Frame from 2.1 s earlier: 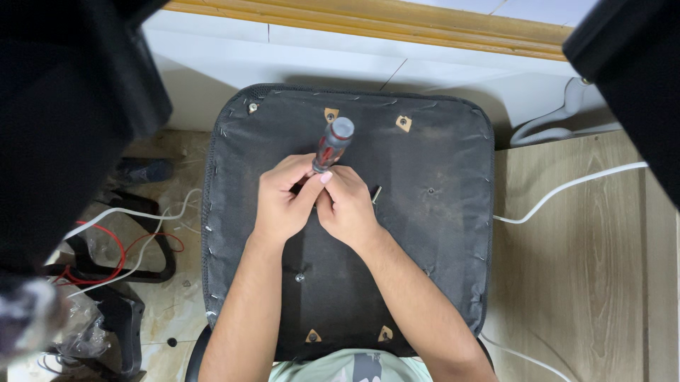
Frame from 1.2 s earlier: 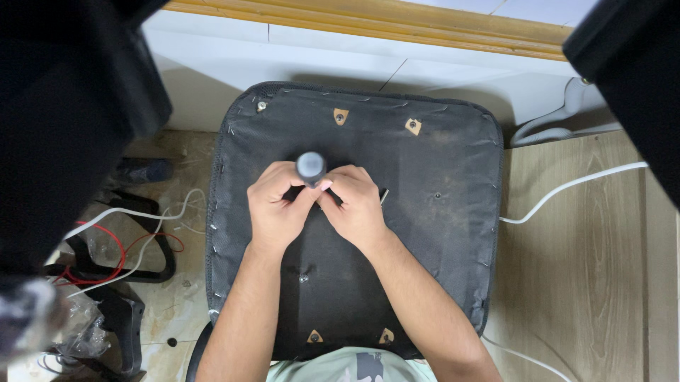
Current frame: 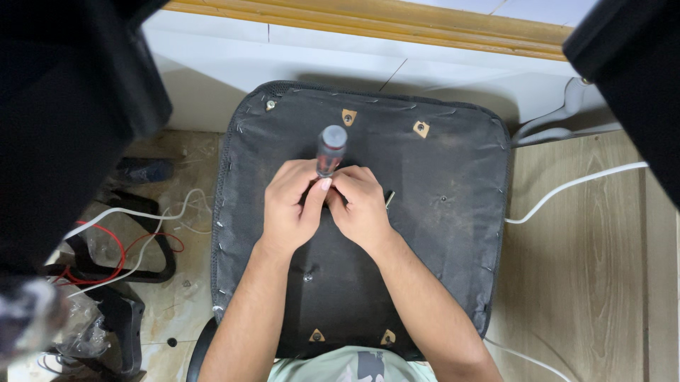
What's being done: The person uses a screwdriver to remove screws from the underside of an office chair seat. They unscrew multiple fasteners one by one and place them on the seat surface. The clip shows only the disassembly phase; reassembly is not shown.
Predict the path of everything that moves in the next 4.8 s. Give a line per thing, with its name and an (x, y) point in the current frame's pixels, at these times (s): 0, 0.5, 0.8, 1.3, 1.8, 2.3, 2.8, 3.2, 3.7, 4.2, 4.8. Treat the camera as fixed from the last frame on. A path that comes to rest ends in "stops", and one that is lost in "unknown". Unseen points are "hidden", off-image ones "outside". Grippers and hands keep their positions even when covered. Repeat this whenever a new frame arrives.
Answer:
black and red screwdriver: (330, 153) (335, 154) (339, 153) (336, 168) (316, 168) (326, 173) (335, 168) (339, 162) (350, 160) (347, 163) (337, 172)

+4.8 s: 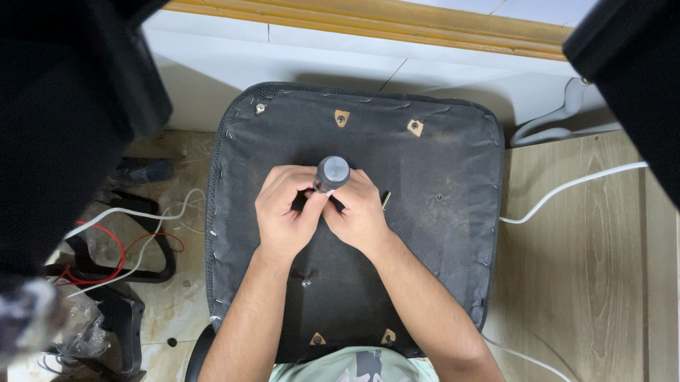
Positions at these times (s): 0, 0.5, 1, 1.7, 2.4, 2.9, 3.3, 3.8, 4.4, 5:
black and red screwdriver: (331, 175) (328, 172) (336, 178) (337, 186) (342, 179) (340, 179) (340, 179) (340, 194) (349, 183) (318, 209)

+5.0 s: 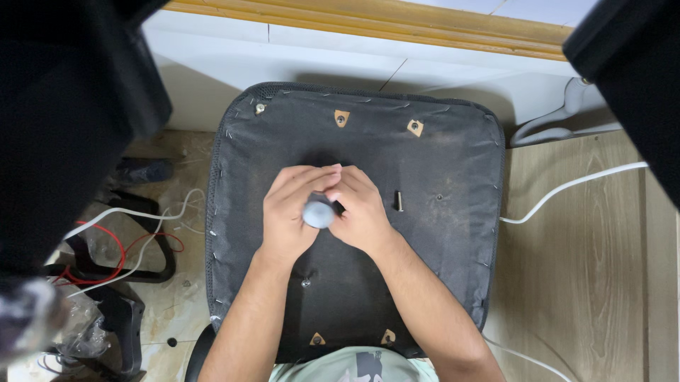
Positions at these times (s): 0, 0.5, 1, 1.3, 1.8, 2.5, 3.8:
black and red screwdriver: (319, 209) (331, 223) (338, 176) (356, 192) (347, 189) (334, 178) (348, 194)

